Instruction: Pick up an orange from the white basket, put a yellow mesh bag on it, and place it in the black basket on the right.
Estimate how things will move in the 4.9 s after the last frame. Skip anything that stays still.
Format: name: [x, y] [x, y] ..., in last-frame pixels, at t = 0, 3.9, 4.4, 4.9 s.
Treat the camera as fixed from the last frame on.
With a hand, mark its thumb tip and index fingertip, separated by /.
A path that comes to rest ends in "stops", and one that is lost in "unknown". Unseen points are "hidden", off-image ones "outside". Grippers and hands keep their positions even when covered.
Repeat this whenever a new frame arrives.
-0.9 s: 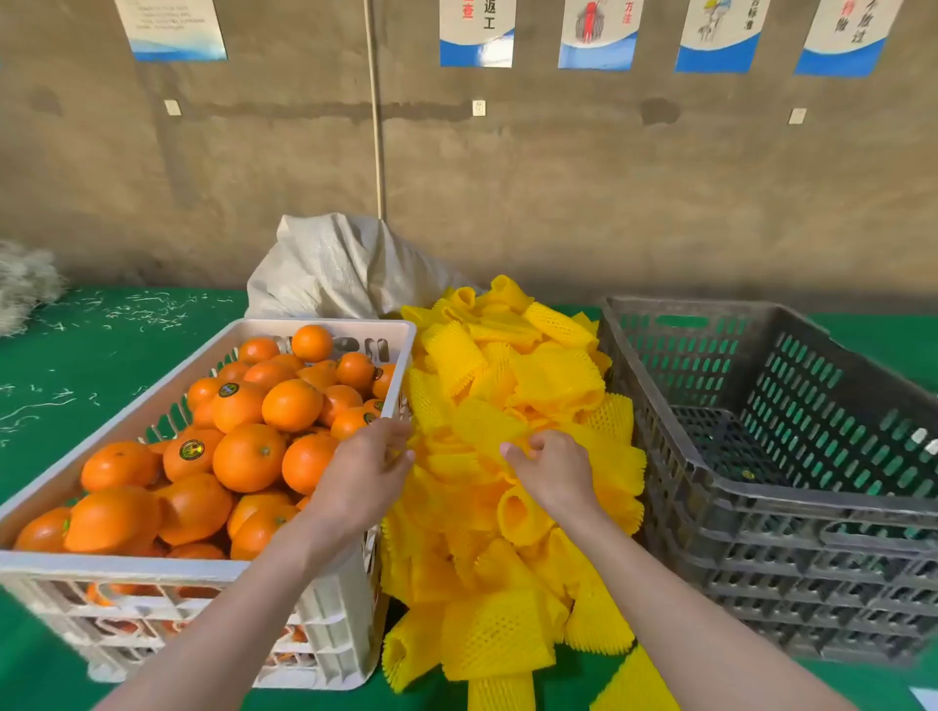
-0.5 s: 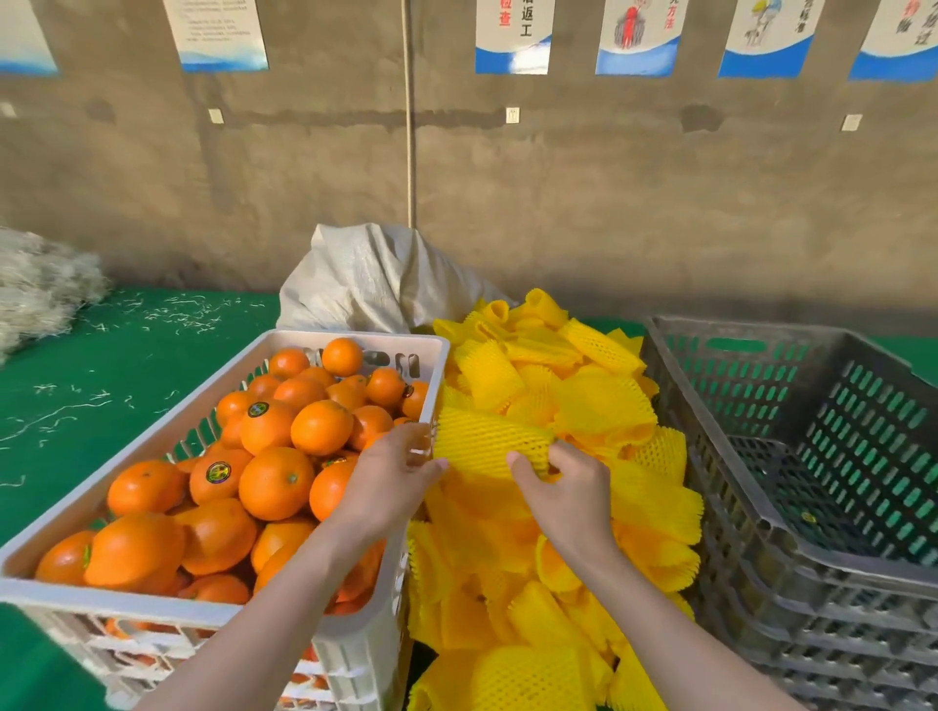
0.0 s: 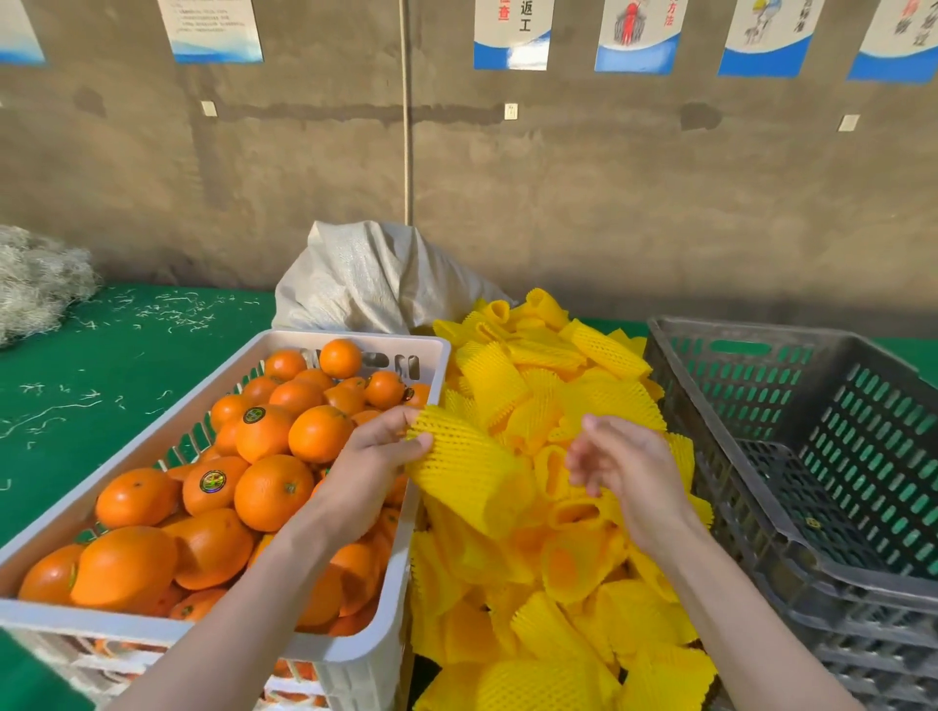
yellow mesh sleeve: [469, 472] [564, 493] [574, 510] [581, 493]
orange: hidden [562, 462] [575, 472] [593, 461]
right hand: [571, 420]/[554, 444] [619, 430]/[600, 469] [629, 462]/[609, 441] [593, 537]/[618, 418]

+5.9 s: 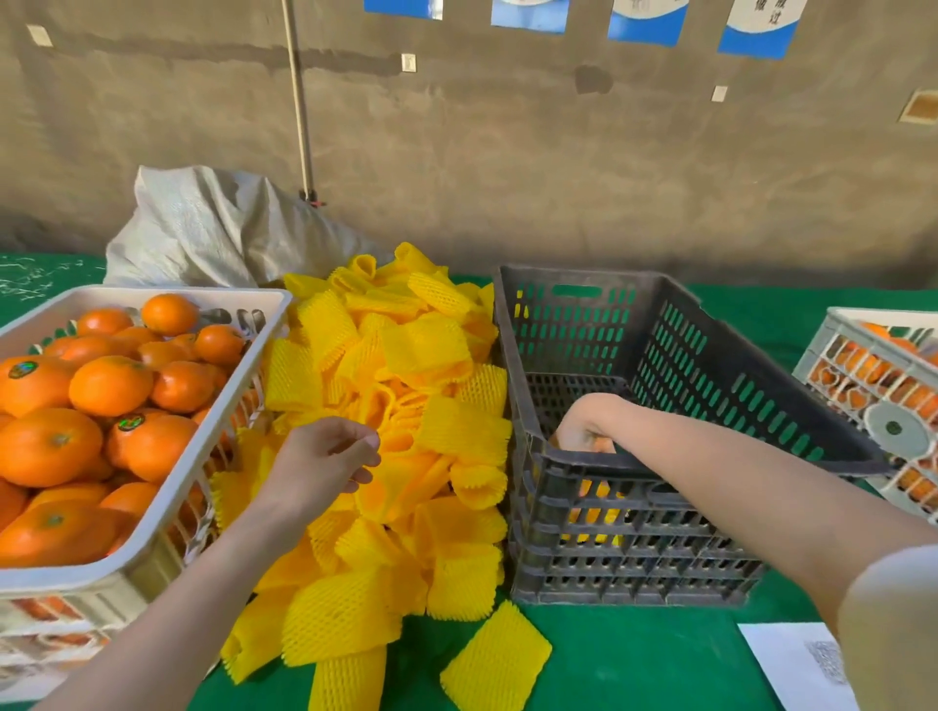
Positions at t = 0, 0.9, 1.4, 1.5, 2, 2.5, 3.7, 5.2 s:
yellow mesh sleeve: [495, 660] [489, 700] [383, 532] [364, 522] [292, 410] [269, 406] [317, 415] [290, 432]
orange: [158, 446] [158, 446] [158, 446] [158, 446] [158, 446] [158, 446] [238, 392] [300, 428]
left hand: [371, 437]/[377, 445] [339, 440]/[343, 448] [358, 510]/[361, 463] [343, 486]/[342, 433] [265, 382]/[253, 387] [200, 397]/[212, 381] [263, 396]/[288, 354] [251, 380]/[314, 376]
right hand: [555, 476]/[562, 464] [482, 684]/[474, 658] [379, 482]/[412, 490] [359, 463]/[393, 473] [351, 343]/[318, 350] [274, 361]/[267, 370] [277, 370]/[268, 360] [331, 345]/[340, 394]

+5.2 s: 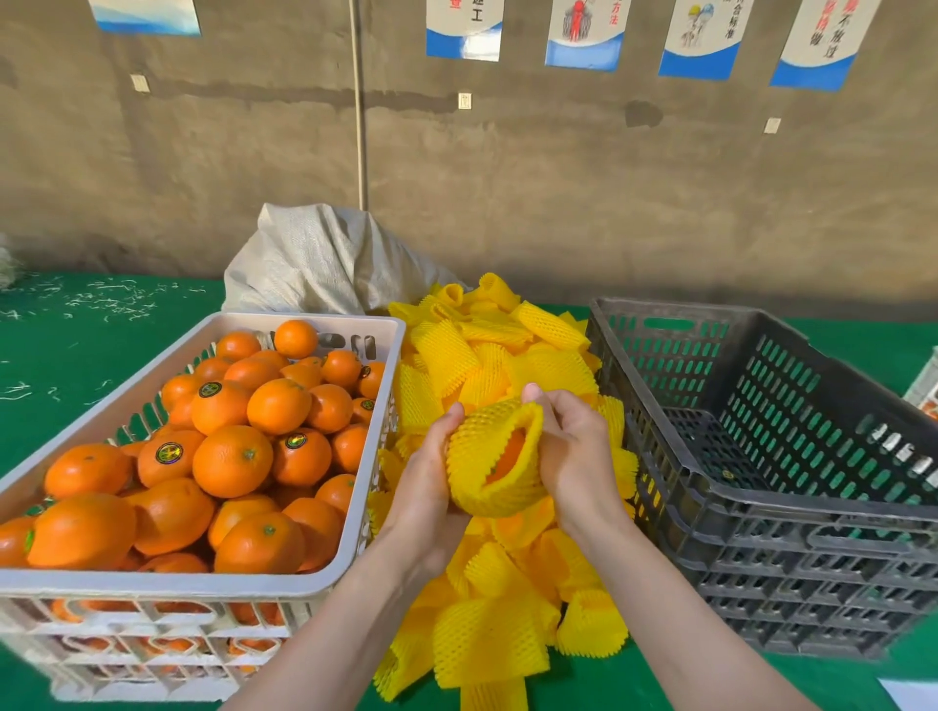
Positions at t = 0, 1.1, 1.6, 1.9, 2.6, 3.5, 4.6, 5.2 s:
yellow mesh sleeve: [491, 459] [504, 450] [514, 432] [540, 399] [504, 411] [551, 413] [714, 579] hidden
orange: [501, 456] [516, 440] [514, 435] [540, 408] [505, 421] [553, 414] hidden hidden
left hand: [462, 410]/[496, 406] [456, 373]/[479, 421] [459, 378]/[464, 435] [480, 395]/[491, 422] [490, 381]/[485, 382] [539, 389]/[520, 369] [490, 441]/[488, 426] [468, 433]/[467, 420]
right hand: [527, 378]/[518, 423] [462, 495]/[526, 384] [465, 478]/[538, 360] [542, 390]/[561, 373] [549, 452]/[537, 397] [549, 405]/[553, 363] [694, 517]/[691, 509] [544, 374]/[575, 381]

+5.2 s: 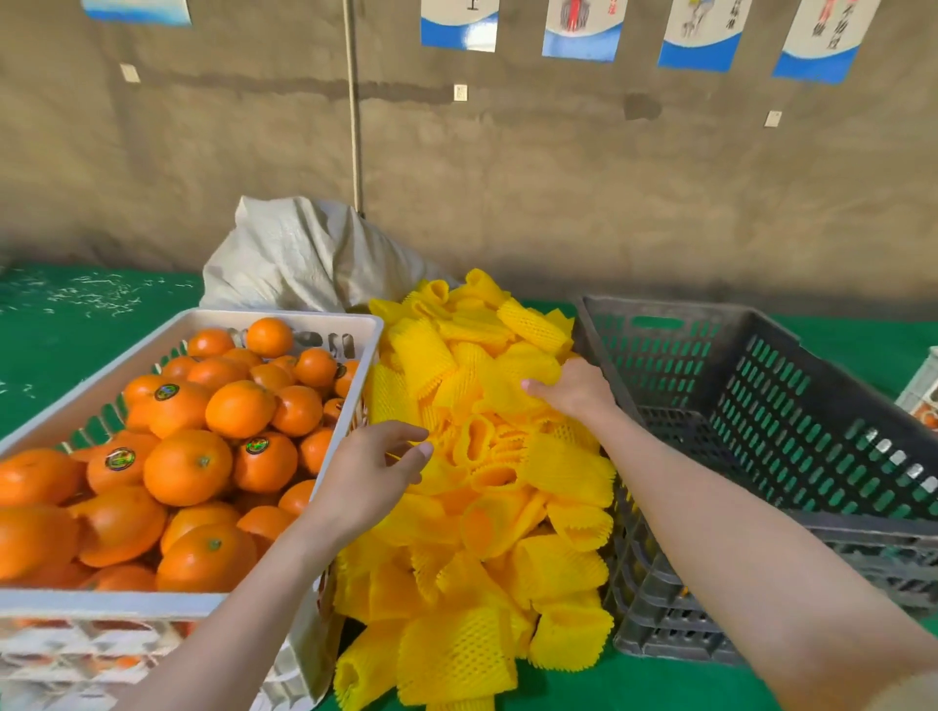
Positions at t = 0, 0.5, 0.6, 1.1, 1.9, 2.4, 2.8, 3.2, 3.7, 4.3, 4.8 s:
yellow mesh sleeve: [520, 378] [438, 388] [429, 417] [333, 438] [393, 461] [450, 444] [434, 434] [462, 466] [472, 442] [466, 415] [466, 442]
orange: [240, 409] [240, 409] [240, 409] [240, 409] [363, 392] [420, 409] [419, 409] [453, 425] [483, 440] [472, 404] [472, 427]
left hand: [431, 441]/[432, 426] [431, 394]/[410, 383] [415, 401]/[406, 394] [362, 397]/[364, 395] [395, 434]/[382, 350] [440, 441]/[446, 355] [442, 432]/[432, 358] [421, 378]/[454, 355] [437, 380]/[452, 386] [412, 358]/[441, 398] [436, 391]/[442, 404]
right hand: [521, 376]/[554, 383] [466, 406]/[494, 401] [431, 455]/[450, 436] [376, 400]/[377, 414] [418, 388]/[398, 389] [477, 377]/[450, 386] [470, 383]/[463, 384] [494, 395]/[490, 406] [517, 380]/[505, 390] [433, 462]/[480, 375] [416, 487]/[488, 368]

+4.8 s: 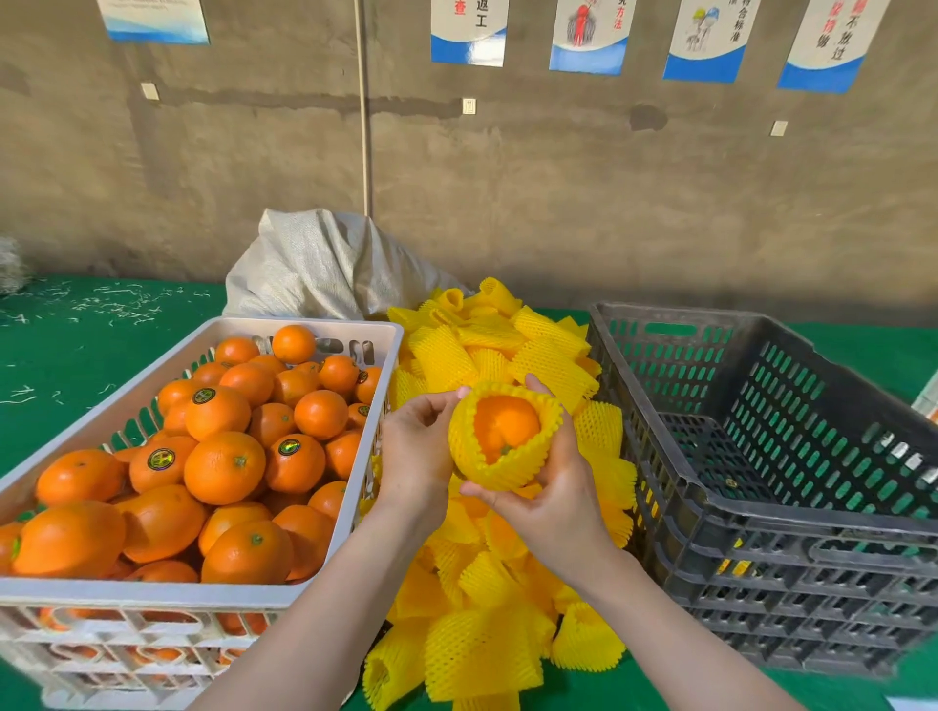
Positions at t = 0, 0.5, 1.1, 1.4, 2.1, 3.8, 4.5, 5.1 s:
yellow mesh sleeve: [504, 440] [518, 418] [561, 393] [691, 337] [732, 566] hidden hidden hidden
orange: [506, 427] [517, 418] [572, 389] [700, 343] hidden hidden hidden hidden
yellow mesh sleeve: [592, 472] [592, 472] [592, 472] [592, 472] [592, 472] [372, 457] [511, 422] [518, 464]
orange: [224, 468] [224, 468] [224, 468] [224, 468] [224, 468] [234, 465] [426, 419] [489, 433]
left hand: [465, 394]/[472, 406] [536, 427]/[516, 372] [526, 351]/[513, 336] [516, 405]/[520, 422] [551, 481]/[557, 460] [250, 498]/[251, 417] [460, 440]/[452, 381] [442, 383]/[493, 374]
right hand: [455, 483]/[521, 370] [515, 457]/[531, 381] [517, 412]/[547, 352] [652, 341]/[699, 317] [690, 541]/[696, 546] [381, 403]/[366, 408] [494, 434]/[501, 410] [527, 402]/[503, 402]

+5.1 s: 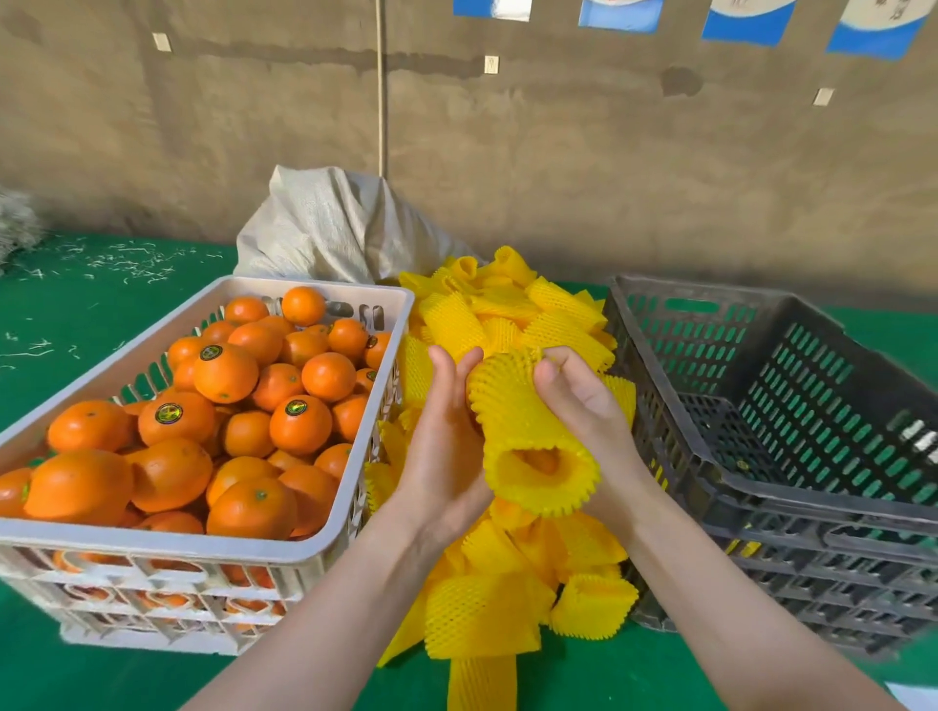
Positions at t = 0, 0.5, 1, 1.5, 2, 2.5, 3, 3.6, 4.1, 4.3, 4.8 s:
yellow mesh sleeve: [528, 432] [502, 442] [521, 461] [518, 444] [529, 435] [546, 434] [539, 443] [533, 442] [527, 459] [523, 460] [547, 431]
orange: [498, 399] [482, 398] [513, 431] [515, 436] [531, 435] [544, 437] [544, 448] [532, 451] [525, 468] [523, 463] [551, 434]
left hand: [452, 345]/[506, 339] [493, 372]/[479, 360] [464, 384]/[505, 375] [453, 386]/[519, 403] [478, 376]/[510, 382] [488, 353]/[513, 375] [498, 375]/[526, 400] [466, 384]/[514, 424] [508, 412]/[542, 420] [507, 406]/[533, 408] [533, 367]/[533, 383]
right hand: [540, 368]/[515, 368] [540, 388]/[546, 387] [553, 384]/[549, 411] [560, 370]/[552, 408] [573, 368]/[566, 409] [574, 390]/[533, 388] [566, 394]/[529, 390] [575, 410]/[555, 394] [574, 383]/[562, 413] [559, 393]/[551, 406] [535, 434]/[528, 386]

